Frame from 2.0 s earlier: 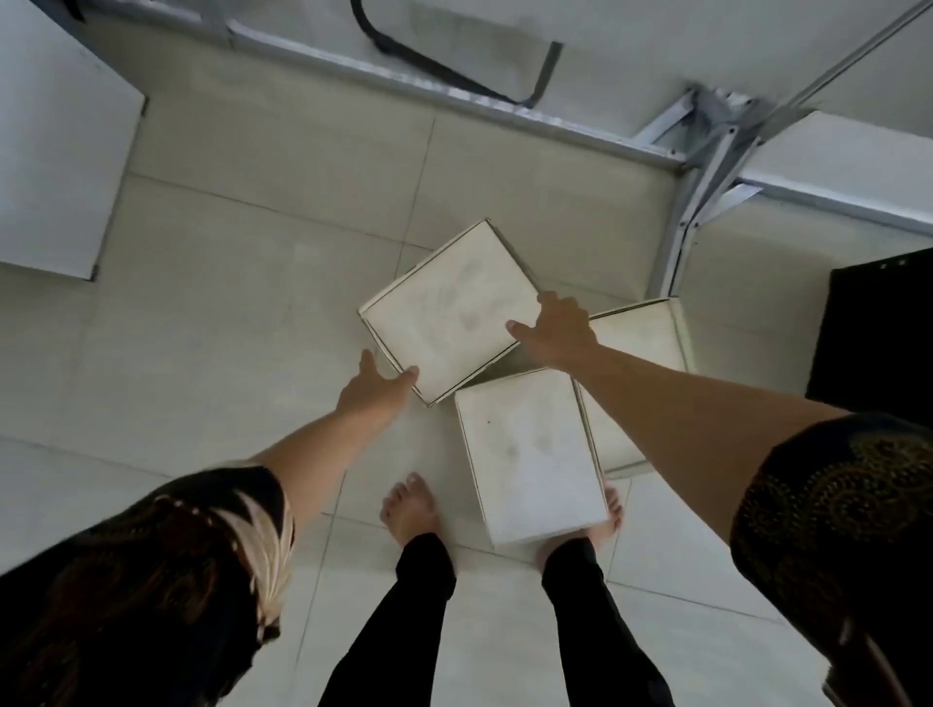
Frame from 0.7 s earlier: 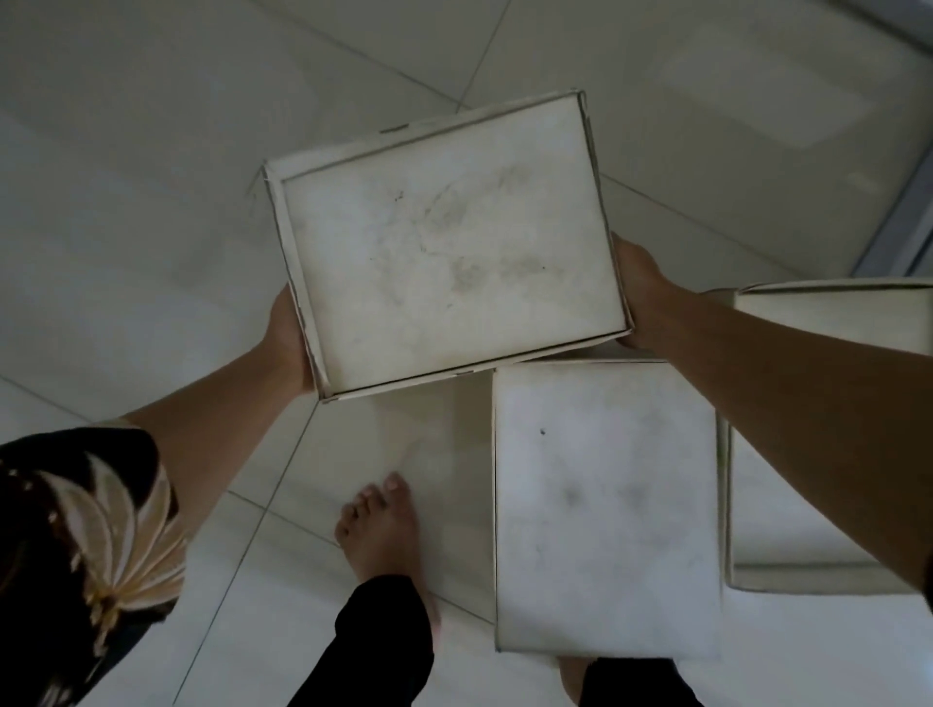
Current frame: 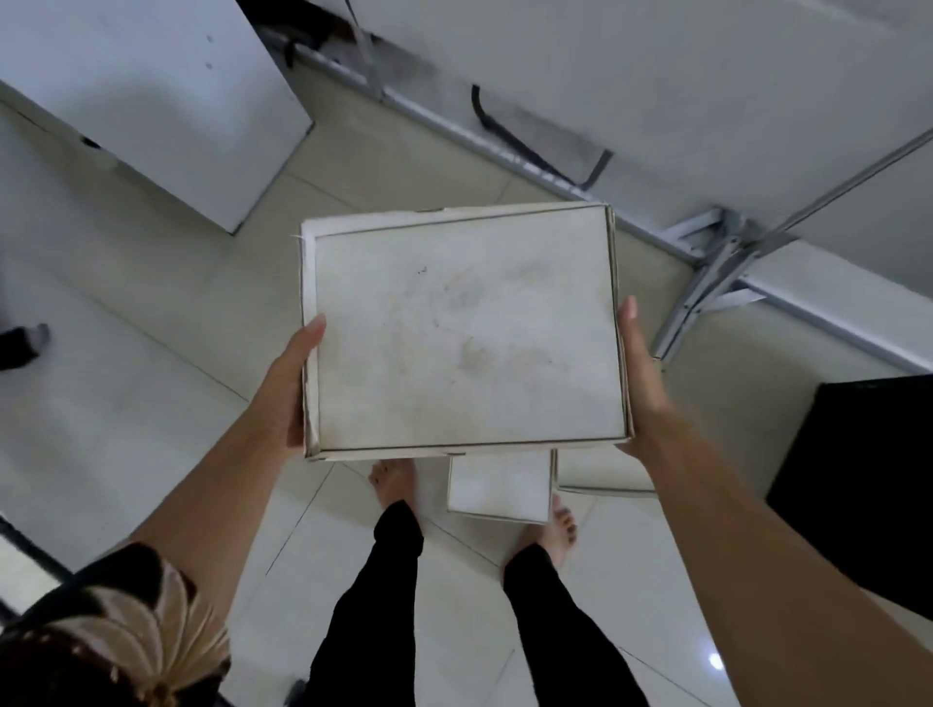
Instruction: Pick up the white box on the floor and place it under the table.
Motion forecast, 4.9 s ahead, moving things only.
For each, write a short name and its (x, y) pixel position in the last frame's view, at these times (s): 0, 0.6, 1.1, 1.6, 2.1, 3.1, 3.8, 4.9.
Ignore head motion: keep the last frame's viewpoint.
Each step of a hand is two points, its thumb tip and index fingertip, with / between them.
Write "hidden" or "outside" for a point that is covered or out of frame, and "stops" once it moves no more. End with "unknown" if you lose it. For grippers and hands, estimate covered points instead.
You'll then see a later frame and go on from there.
white cardboard box: (465, 332) outside hidden hidden hidden outside outside (884, 693)
right hand: (618, 311)/(555, 329) outside unknown

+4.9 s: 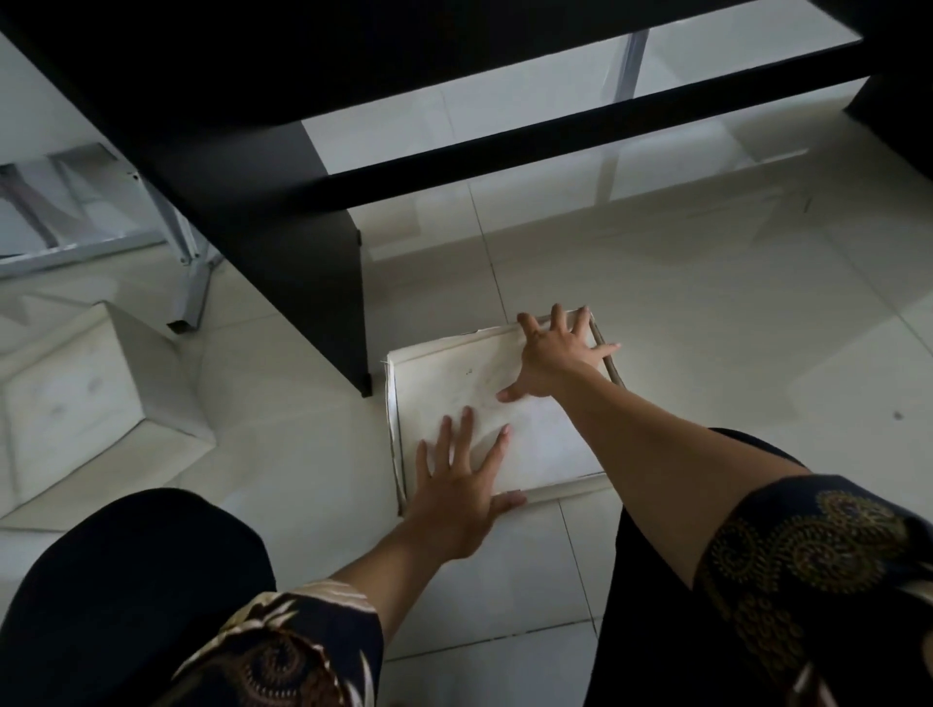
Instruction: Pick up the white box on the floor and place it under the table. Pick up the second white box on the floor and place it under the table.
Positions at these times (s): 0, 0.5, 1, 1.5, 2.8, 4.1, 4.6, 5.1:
white cardboard box: (500, 413) (511, 394) (495, 375) (451, 331) (404, 274) (372, 247) stops
left hand: (523, 490)/(501, 422) (401, 410)/(450, 360) (546, 504)/(525, 392) (461, 417)/(421, 354) (392, 350)/(381, 301) (339, 369)/(326, 297) unknown
right hand: (495, 399)/(524, 312) (586, 360)/(610, 354) (570, 361)/(585, 405) (485, 379)/(526, 354) (440, 369)/(474, 313) (432, 370)/(477, 265) unknown

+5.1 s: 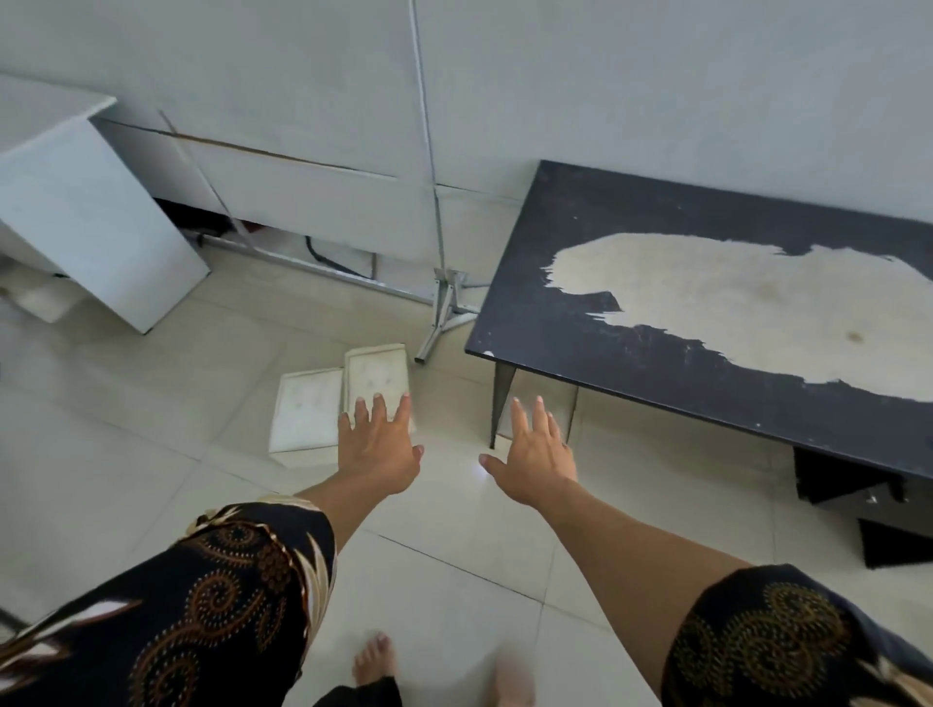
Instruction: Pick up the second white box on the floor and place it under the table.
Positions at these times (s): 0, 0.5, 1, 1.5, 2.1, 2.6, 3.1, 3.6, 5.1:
white cardboard box: (306, 411) (306, 411) (306, 411) (306, 411) (306, 411) (306, 411) (306, 411) (283, 416) (238, 307)
left hand: (421, 437)/(402, 386) (247, 429)/(226, 385) (151, 399)/(131, 362) (193, 349)/(172, 330) (246, 311)/(242, 293) (285, 356)/(294, 338) (308, 385)/(315, 366) (251, 386)/(241, 406) (211, 331)/(231, 337)
right hand: (483, 453)/(518, 396) (315, 408)/(351, 352) (213, 377)/(248, 328) (243, 334)/(269, 303) (267, 326)/(300, 306) (283, 382)/(319, 383) (311, 429)/(333, 453) (335, 411)/(330, 417) (244, 271)/(251, 306)

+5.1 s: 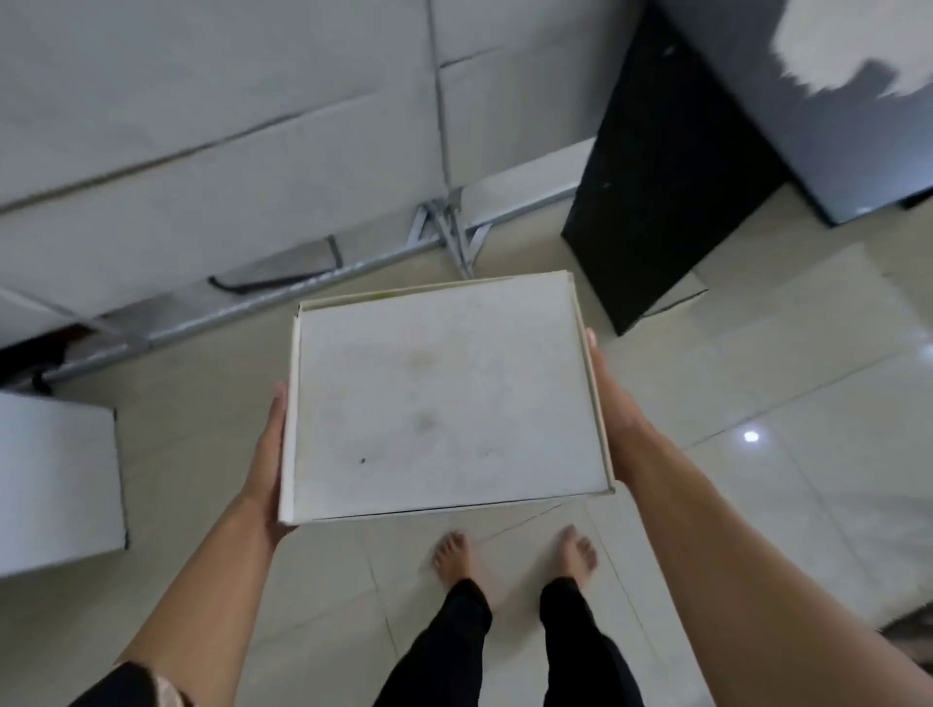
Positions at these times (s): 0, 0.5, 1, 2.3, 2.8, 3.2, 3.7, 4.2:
white cardboard box: (445, 399) (617, 392) outside outside outside outside (825, 303) (816, 311)
left hand: (378, 459)/(388, 445) (476, 420)/(536, 453) outside outside outside (892, 281)/(897, 292) (788, 301)/(792, 306) (800, 311)/(767, 291)
right hand: (583, 334)/(532, 380) (685, 443)/(628, 472) outside outside outside outside (859, 297)/(857, 300) (833, 298)/(857, 269)

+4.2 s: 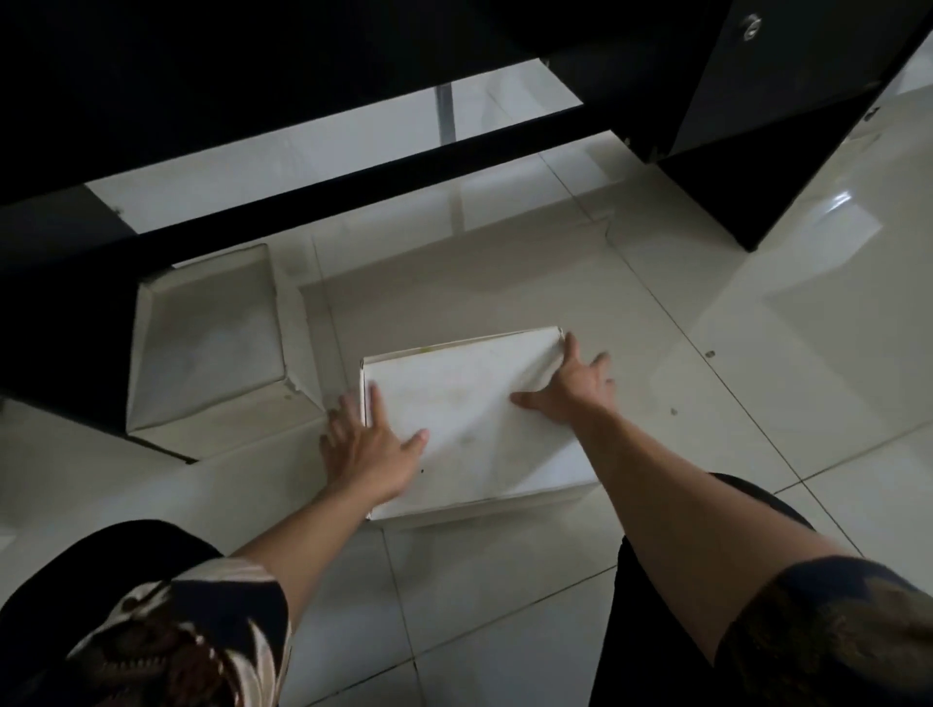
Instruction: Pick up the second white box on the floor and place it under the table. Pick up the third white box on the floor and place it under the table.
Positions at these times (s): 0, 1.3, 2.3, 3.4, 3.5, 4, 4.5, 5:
white cardboard box: (478, 424) (441, 392) (397, 353) (350, 290) (349, 291) (349, 290) (345, 274) (345, 274)
left hand: (428, 425)/(365, 381) (469, 462)/(454, 400) (416, 446)/(366, 372) (295, 370)/(278, 380) (294, 373)/(277, 382) (272, 406)/(271, 382) (326, 432)/(301, 351) unknown
right hand: (511, 397)/(569, 337) (481, 391)/(540, 399) (413, 436)/(448, 350) (356, 354)/(393, 287) (354, 355)/(393, 288) (368, 367)/(375, 317) (428, 423)/(438, 326) unknown

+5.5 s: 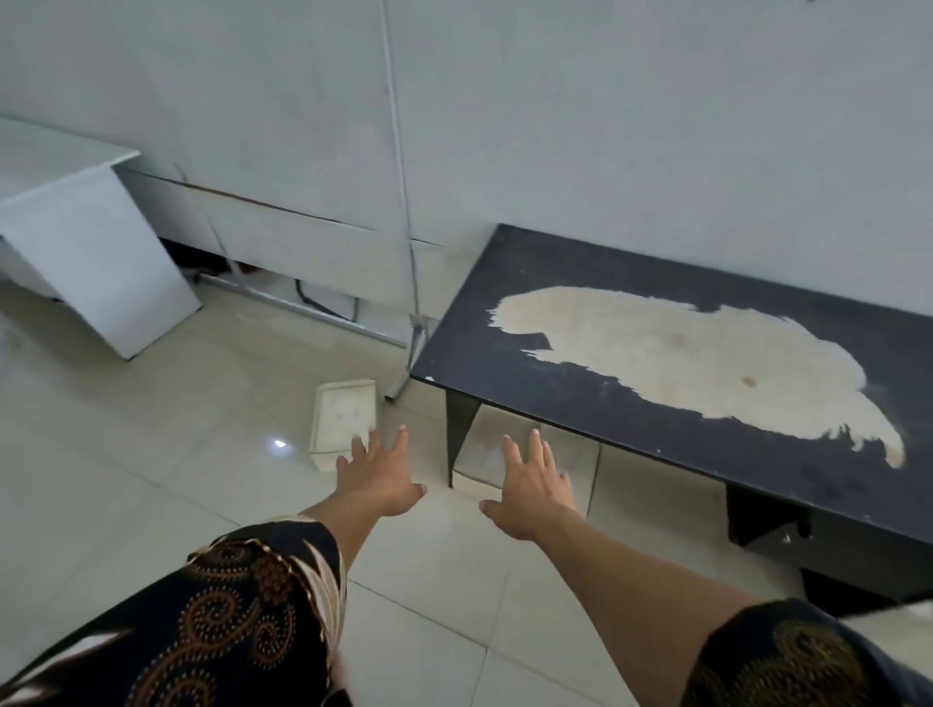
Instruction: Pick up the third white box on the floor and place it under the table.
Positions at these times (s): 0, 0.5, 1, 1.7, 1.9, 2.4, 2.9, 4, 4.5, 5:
white cardboard box: (344, 417) (344, 417) (344, 417) (344, 417) (344, 417) (344, 417) (344, 417) (341, 428) (339, 438) (307, 364)
left hand: (425, 481)/(401, 420) (242, 440)/(217, 394) (175, 415)/(156, 378) (253, 309)/(243, 291) (272, 292)/(266, 277) (312, 291)/(322, 282) (323, 365)/(336, 354) (320, 395)/(312, 403) unknown
right hand: (483, 499)/(509, 433) (297, 437)/(322, 375) (225, 398)/(257, 347) (301, 323)/(329, 302) (310, 309)/(341, 293) (325, 305)/(363, 317) (334, 392)/(357, 412) (378, 439)/(363, 438) (362, 455)/(355, 449) (355, 369)/(333, 365)

